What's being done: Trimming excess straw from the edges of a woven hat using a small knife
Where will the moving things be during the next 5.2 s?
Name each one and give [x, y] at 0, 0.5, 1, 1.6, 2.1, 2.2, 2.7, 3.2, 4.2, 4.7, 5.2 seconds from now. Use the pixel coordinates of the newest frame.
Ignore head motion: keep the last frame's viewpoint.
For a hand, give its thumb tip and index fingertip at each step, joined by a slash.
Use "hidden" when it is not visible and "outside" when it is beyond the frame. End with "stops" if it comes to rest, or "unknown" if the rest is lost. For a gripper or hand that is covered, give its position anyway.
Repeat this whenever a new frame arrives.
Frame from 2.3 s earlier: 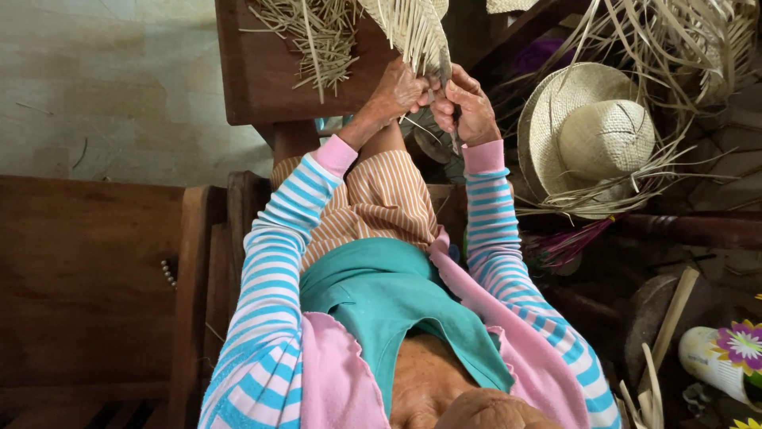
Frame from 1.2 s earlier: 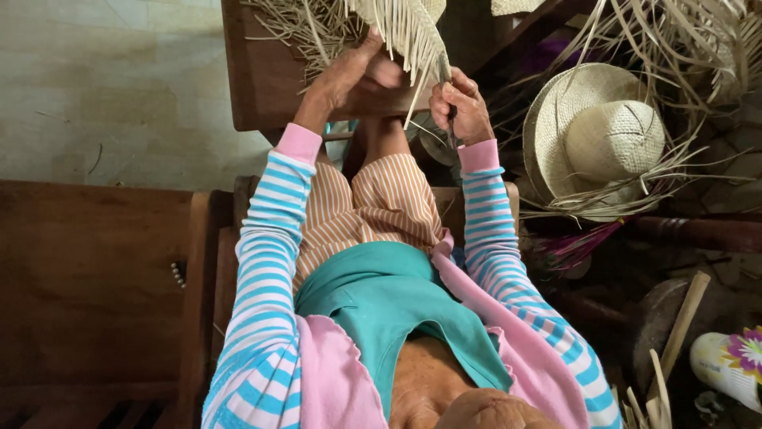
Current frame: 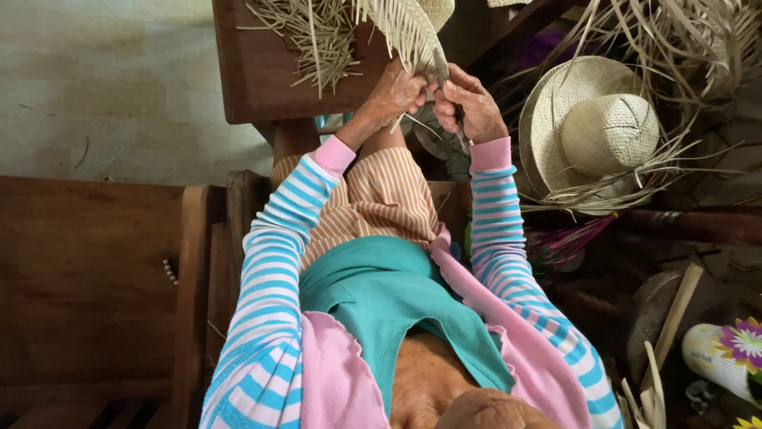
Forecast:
small knife: [451, 98] [452, 103] [452, 82] [444, 100] [449, 96] [448, 97] [448, 99] [444, 86] [443, 100] stops
left hand: [434, 75]/[436, 82] [440, 81]/[439, 93] [369, 20]/[375, 33] [434, 72]/[428, 82] [436, 74]/[433, 82] [434, 74]/[437, 83] [432, 83]/[433, 84] [357, 48]/[354, 46] [430, 72]/[426, 87] [422, 86]/[427, 94] [403, 82]/[399, 89]
right hand: [444, 83]/[434, 82] [440, 87]/[435, 78] [448, 68]/[450, 68] [441, 88]/[429, 74] [444, 83]/[432, 78] [443, 84]/[432, 78] [440, 85]/[438, 84] [435, 70]/[436, 68] [441, 88]/[431, 70] [437, 84]/[432, 88] [433, 80]/[436, 80]

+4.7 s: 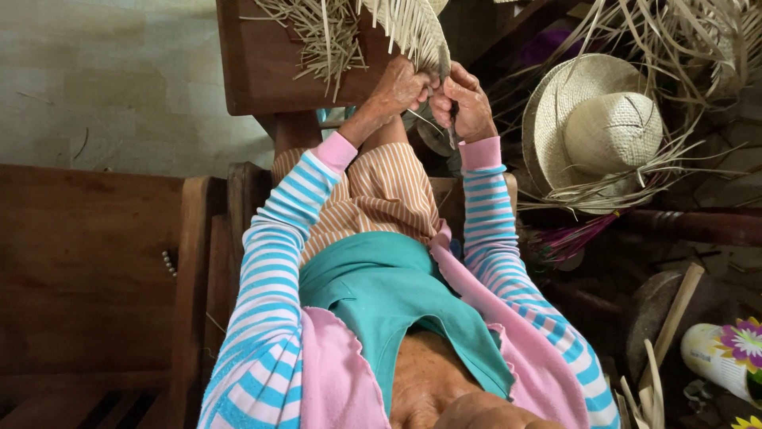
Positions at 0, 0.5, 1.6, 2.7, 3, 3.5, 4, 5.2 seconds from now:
woven straw hat: [414, 24] [419, 23] [421, 15] [438, 18] [426, 14] [411, 17] [416, 18] [439, 11]
small knife: [450, 100] [448, 101] [454, 91] [461, 87] [459, 81] [446, 104] [454, 97] [453, 87]
left hand: [428, 82]/[433, 90] [408, 78]/[405, 85] [432, 71]/[438, 68] [405, 71]/[405, 77] [375, 3]/[402, 37] [436, 77]/[431, 79] [428, 85]/[417, 87] [346, 28]/[341, 47]
right hand: [443, 80]/[438, 84] [439, 76]/[442, 77] [450, 80]/[439, 73] [454, 69]/[458, 75] [450, 69]/[454, 74] [442, 89]/[433, 82] [449, 84]/[439, 82] [447, 76]/[451, 76]

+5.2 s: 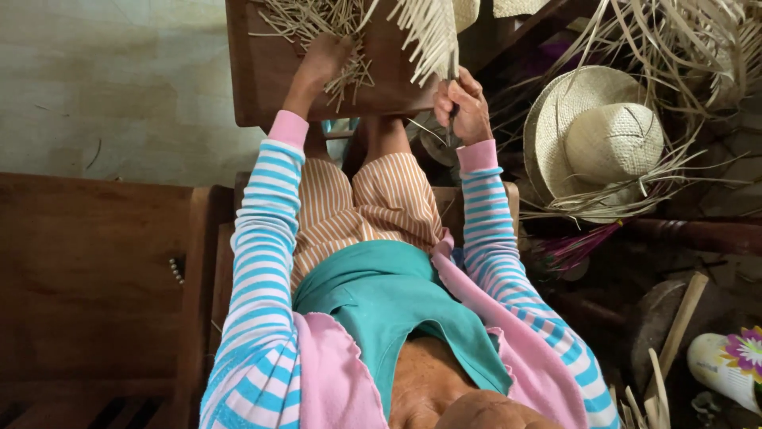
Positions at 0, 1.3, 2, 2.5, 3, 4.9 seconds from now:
woven straw hat: [438, 26] [410, 34] [408, 33] [429, 22] [391, 22] [400, 24]
small knife: [452, 98] [445, 107] [445, 116] [454, 82] [425, 95] [431, 95]
left hand: [349, 43]/[345, 60] [429, 87]/[427, 95] [434, 102]/[434, 107] [327, 37]/[322, 43] [378, 51]/[385, 72] [413, 88]/[405, 99]
right hand: [446, 87]/[451, 88] [435, 90]/[428, 90] [429, 95]/[432, 97] [454, 65]/[449, 67] [417, 93]/[424, 97] [426, 85]/[427, 72]

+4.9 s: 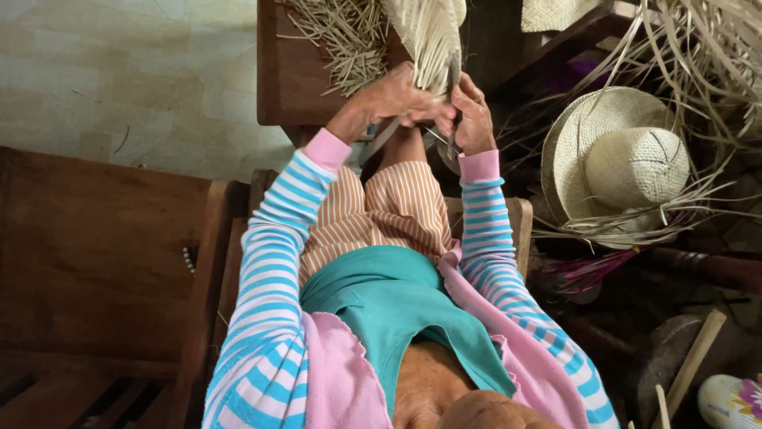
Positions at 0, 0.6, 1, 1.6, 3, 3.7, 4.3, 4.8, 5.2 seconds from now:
woven straw hat: [429, 33] [429, 32] [433, 32] [437, 37] [433, 30] [438, 33] stops
small knife: [454, 105] [459, 113] [465, 120] [466, 116] [460, 115] [465, 112] stops
left hand: [436, 97]/[427, 108] [433, 99]/[411, 107] [448, 90]/[438, 103] [448, 99]/[446, 116] [441, 76]/[421, 102] [446, 95]/[444, 104] [454, 98]/[451, 108] [369, 69]/[372, 63] [406, 118]/[433, 86]
right hand: [449, 95]/[452, 82] [455, 99]/[456, 87] [464, 107]/[458, 87] [461, 101]/[461, 104] [453, 103]/[456, 98] [460, 99]/[454, 86] [458, 99]/[460, 101] [460, 94]/[467, 88] [462, 99]/[467, 104]

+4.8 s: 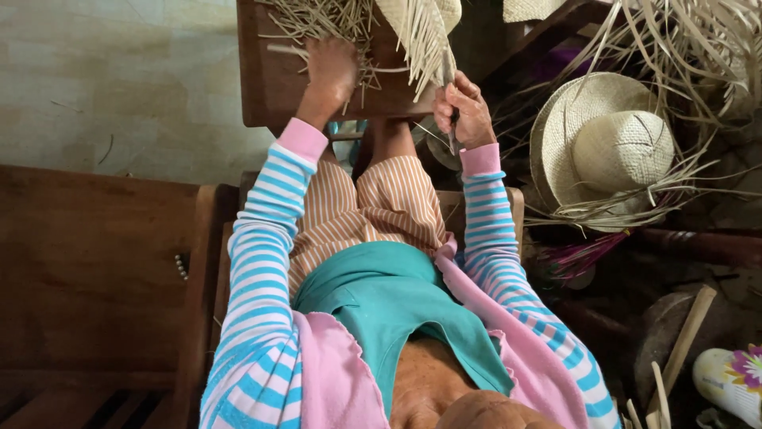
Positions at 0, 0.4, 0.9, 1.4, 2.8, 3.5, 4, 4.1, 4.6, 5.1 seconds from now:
left hand: [353, 67]/[355, 61] [391, 114]/[417, 81] [440, 77]/[439, 91] [434, 91]/[442, 98] [375, 89]/[374, 79] [441, 86]/[440, 101] [439, 95]/[440, 106] [437, 96]/[439, 107] [443, 95]/[438, 106] [377, 56]/[365, 60]
right hand: [445, 88]/[451, 82] [447, 93]/[452, 98] [448, 97]/[438, 86] [454, 95]/[445, 94] [447, 91]/[450, 77] [452, 100]/[443, 94] [452, 99]/[447, 92] [451, 100]/[447, 96] [444, 101]/[446, 101] [450, 93]/[448, 83]

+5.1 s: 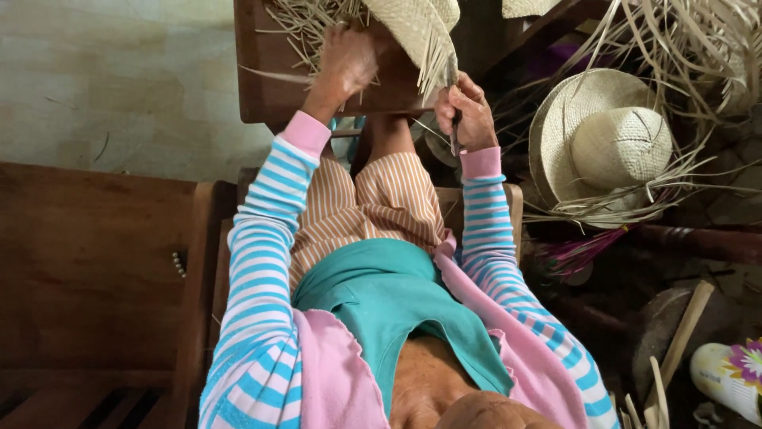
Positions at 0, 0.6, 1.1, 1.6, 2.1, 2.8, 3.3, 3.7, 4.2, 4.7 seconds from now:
woven straw hat: [420, 29] [431, 28] [432, 29] [430, 27] [429, 13] [431, 22] [434, 25] [431, 25] [440, 30] [426, 40]
small knife: [455, 105] [460, 110] [461, 108] [454, 114] [451, 87] [460, 102] [463, 103] [461, 103] [459, 103] [411, 121]
left hand: [376, 51]/[364, 56] [439, 78]/[443, 93] [439, 88]/[442, 98] [447, 90]/[444, 98] [412, 27]/[419, 73] [441, 77]/[435, 90] [442, 82]/[441, 97] [440, 88]/[444, 94] [419, 49]/[424, 52] [399, 58]/[388, 49]
right hand: [450, 89]/[448, 78] [460, 96]/[446, 85] [457, 93]/[448, 86] [443, 96]/[442, 90] [445, 78]/[450, 65] [457, 90]/[451, 76] [460, 91]/[449, 81] [458, 88]/[448, 79] [454, 83]/[462, 90] [407, 125]/[403, 101]

